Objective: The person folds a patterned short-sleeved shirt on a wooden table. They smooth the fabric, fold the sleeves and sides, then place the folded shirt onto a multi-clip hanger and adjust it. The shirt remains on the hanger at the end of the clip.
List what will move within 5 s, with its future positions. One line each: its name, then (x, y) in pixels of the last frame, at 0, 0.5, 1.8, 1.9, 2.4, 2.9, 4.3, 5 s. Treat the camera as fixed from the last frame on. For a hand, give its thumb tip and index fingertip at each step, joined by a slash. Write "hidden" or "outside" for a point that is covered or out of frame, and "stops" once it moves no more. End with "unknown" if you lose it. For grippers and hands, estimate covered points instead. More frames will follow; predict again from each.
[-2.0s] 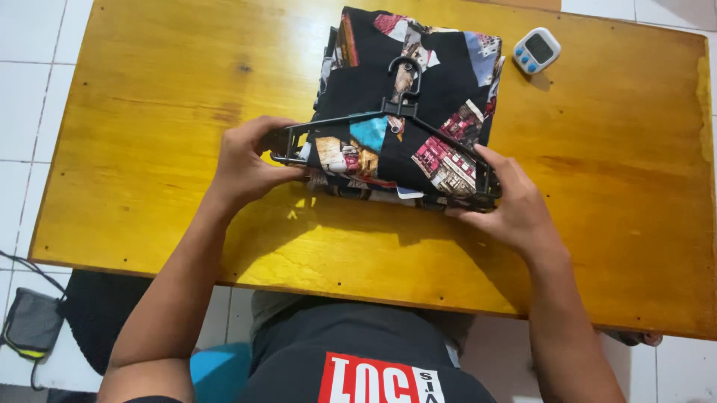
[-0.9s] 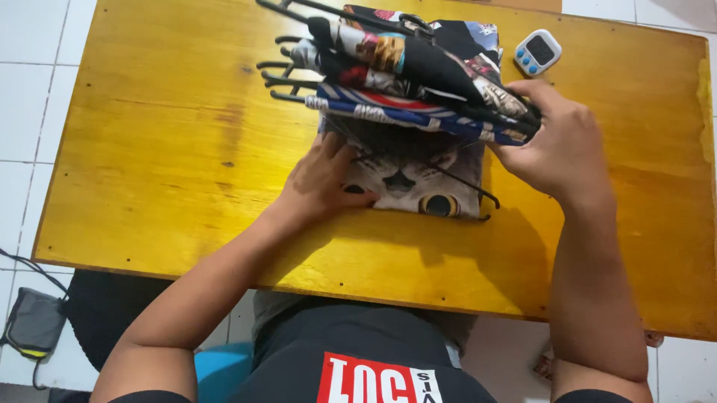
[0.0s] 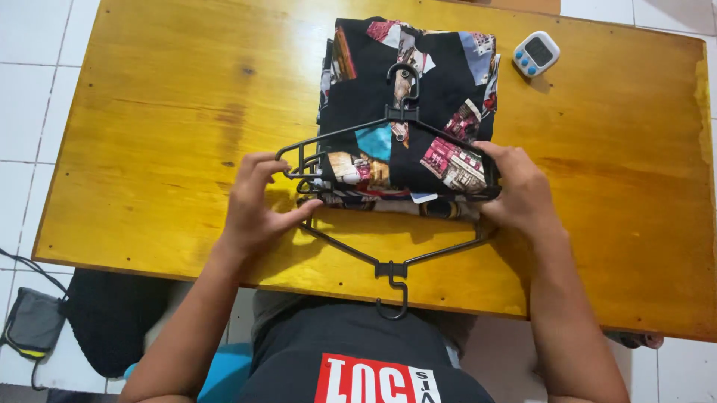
stack of folded patterned shirts: (406, 112) (405, 112) (406, 111) (405, 111) (405, 113) (412, 94) (404, 118) (412, 103)
bunch of black plastic hangers: (400, 123) (397, 128) (405, 112) (404, 112) (406, 103) (415, 59) (402, 131) (419, 76)
left hand: (315, 200)/(289, 167) (310, 192)/(289, 169) (309, 191)/(285, 183) (310, 190)/(282, 186) (304, 168)/(267, 178) (375, 213)/(353, 159) (317, 234)/(305, 234) (369, 207)/(348, 132)
right hand: (469, 193)/(476, 143) (454, 213)/(471, 156) (468, 199)/(476, 151) (471, 199)/(478, 152) (466, 197)/(478, 145) (495, 147)/(499, 113) (454, 211)/(468, 157) (477, 167)/(496, 123)

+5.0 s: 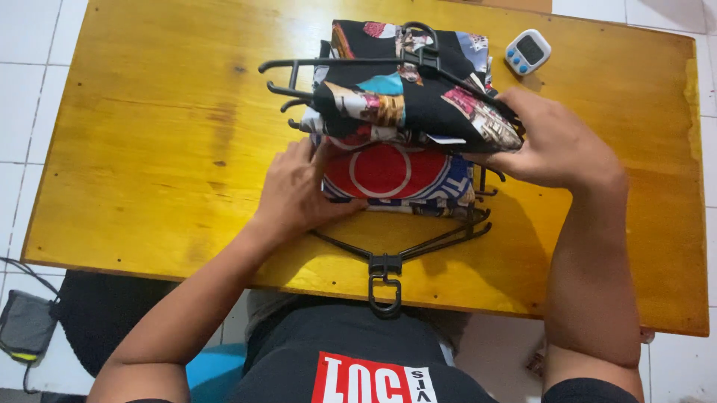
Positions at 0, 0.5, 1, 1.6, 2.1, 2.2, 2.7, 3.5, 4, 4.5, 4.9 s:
stack of folded patterned shirts: (408, 95) (410, 81) (401, 108) (398, 113) (396, 112) (397, 111) (401, 112) (411, 87) (430, 75) (397, 127) (396, 149)
bunch of black plastic hangers: (414, 67) (386, 258) (385, 254) (382, 253) (381, 253) (381, 253) (381, 253) (381, 253) (381, 253) (387, 255) (384, 271)
left hand: (365, 201)/(343, 125) (359, 215)/(334, 194) (344, 250)/(330, 229) (342, 238)/(321, 233) (296, 186)/(297, 160) (301, 184)/(305, 167) (298, 155)/(289, 135) (368, 189)/(336, 155) (348, 179)/(340, 171) (344, 261)/(317, 243) (245, 220)/(279, 222)
right hand: (473, 159)/(492, 115) (487, 132)/(508, 95) (462, 185)/(477, 138) (444, 211)/(457, 155) (442, 204)/(460, 147) (444, 209)/(459, 151) (460, 188)/(479, 146) (516, 108)/(540, 73) (576, 57)/(589, 17) (496, 193)/(511, 141) (457, 249)/(482, 203)

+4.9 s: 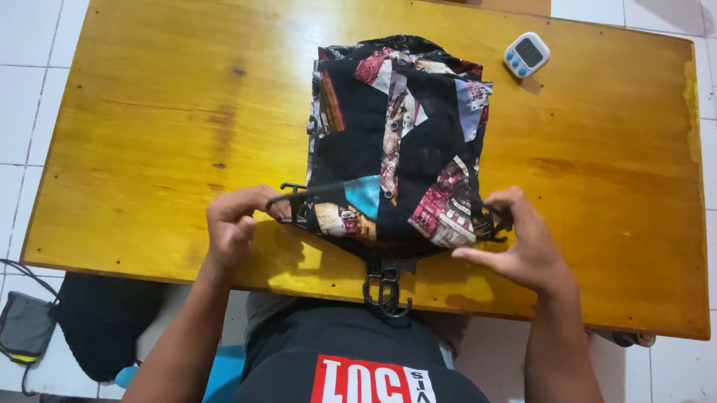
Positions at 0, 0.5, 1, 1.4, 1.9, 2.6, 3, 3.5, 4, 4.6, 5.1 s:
stack of folded patterned shirts: (398, 151) (398, 147) (393, 147) (394, 159) (395, 174) (397, 134) (402, 138) (399, 129) stops
bunch of black plastic hangers: (385, 262) (385, 262) (385, 262) (385, 262) (385, 262) (385, 262) (381, 277) (378, 266) (381, 264) (388, 262) (381, 257)
left hand: (247, 222)/(280, 223) (287, 157)/(283, 173) (343, 91)/(340, 68) (339, 145)/(335, 138) (326, 170)/(348, 139) (342, 82)/(326, 57) (304, 274)/(311, 193) (293, 230)/(306, 188) (310, 244)/(313, 178) (371, 319)/(363, 275) (370, 325)/(350, 277)
right hand: (459, 251)/(483, 205) (486, 207)/(496, 211) (448, 110)/(467, 99) (451, 164)/(490, 133) (459, 200)/(444, 159) (463, 103)/(474, 85) (460, 288)/(480, 227) (473, 251)/(470, 214) (464, 252)/(474, 212) (401, 316)/(419, 304) (388, 302)/(411, 297)

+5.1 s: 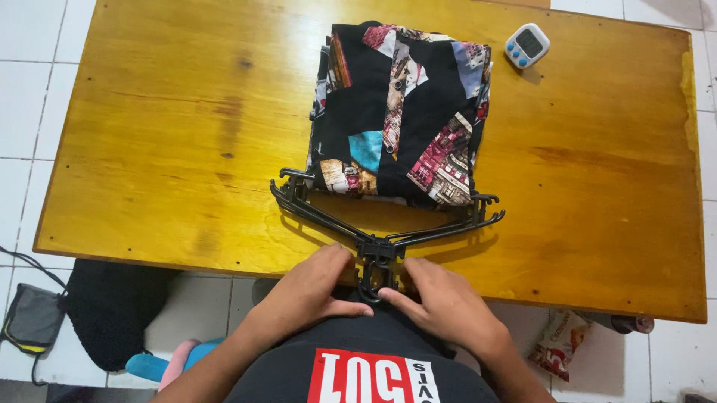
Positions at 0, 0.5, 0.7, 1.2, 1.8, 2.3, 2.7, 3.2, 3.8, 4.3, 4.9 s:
stack of folded patterned shirts: (400, 116) (400, 116) (400, 116) (400, 116) (400, 116) (400, 116) (400, 116) (400, 116) (399, 116) (397, 128) (396, 132)
bunch of black plastic hangers: (379, 246) (380, 245) (382, 246) (379, 246) (376, 252) (376, 251) (375, 251) (374, 248) (383, 230) (385, 221) (391, 163)
left hand: (369, 314)/(349, 267) (389, 290)/(349, 263) (389, 291)/(352, 261) (309, 218)/(272, 143) (293, 221)/(301, 181) (294, 219)/(302, 177) (297, 222)/(306, 172) (292, 220)/(301, 170) (299, 197)/(299, 159) (293, 201)/(295, 185) (311, 189)/(306, 146)
right hand: (386, 292)/(409, 287) (388, 272)/(403, 278) (386, 276)/(401, 276) (496, 220)/(507, 199) (442, 242)/(463, 197) (449, 240)/(466, 194) (450, 238)/(464, 194) (443, 248)/(462, 188) (458, 216)/(479, 196) (455, 223)/(474, 213) (453, 211)/(467, 195)

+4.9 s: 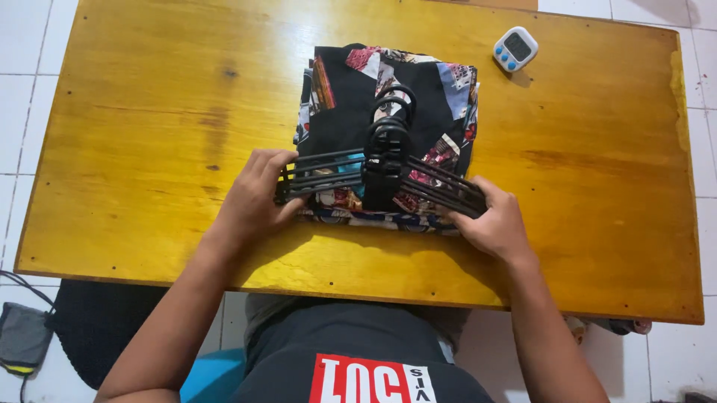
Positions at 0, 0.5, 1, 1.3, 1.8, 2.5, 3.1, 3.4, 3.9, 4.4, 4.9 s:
stack of folded patterned shirts: (388, 139) (388, 134) (389, 136) (386, 155) (383, 179) stops
bunch of black plastic hangers: (383, 170) (381, 228) (381, 242) (384, 259) (384, 234) (382, 211) (380, 202) (381, 203) (381, 198) (381, 211) (382, 228)
left hand: (304, 197)/(298, 154) (318, 223)/(310, 194) (317, 232)/(322, 206) (309, 257)/(321, 227) (315, 262)/(325, 214) (332, 238)/(314, 203) (361, 217)/(357, 191) (356, 216)/(356, 198) (358, 213)/(357, 201) (360, 234)/(353, 193) (358, 267)/(355, 198)
right hand: (447, 216)/(460, 200) (431, 243)/(431, 206) (434, 249)/(430, 223) (432, 269)/(437, 243) (436, 275)/(434, 226) (422, 239)/(428, 210) (423, 233)/(425, 212) (424, 235)/(427, 213) (400, 218)/(401, 199) (403, 237)/(406, 199) (418, 256)/(421, 201)

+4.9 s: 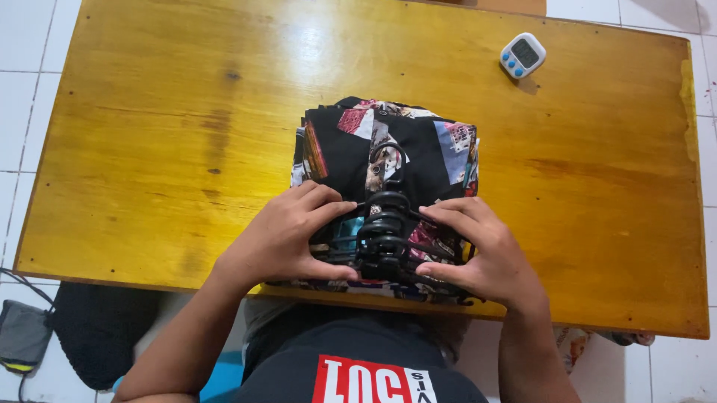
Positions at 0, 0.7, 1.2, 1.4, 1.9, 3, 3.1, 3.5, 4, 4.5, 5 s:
stack of folded patterned shirts: (384, 196) (384, 196) (383, 195) (382, 192) (356, 186) (329, 174) stops
bunch of black plastic hangers: (382, 240) (379, 230) (379, 256) (382, 264) (404, 267) (460, 217) (464, 213) stops
left hand: (357, 280)/(354, 208) (344, 240)/(347, 218) (351, 149)/(337, 110) (346, 156)/(325, 144) (302, 174)/(278, 167) (356, 166)/(358, 116) (356, 153)/(358, 109) (338, 148)/(342, 106) (377, 202)/(389, 155) (380, 209)/(396, 161) (382, 206)/(395, 159)
right hand: (418, 269)/(422, 213) (398, 260)/(406, 214) (403, 279)/(408, 243) (406, 283)/(415, 256) (433, 241)/(433, 222) (401, 211)/(420, 158) (407, 204)/(430, 156) (432, 224)/(432, 182) (432, 198)/(435, 175) (515, 81)/(534, 80) (512, 72)/(530, 57)

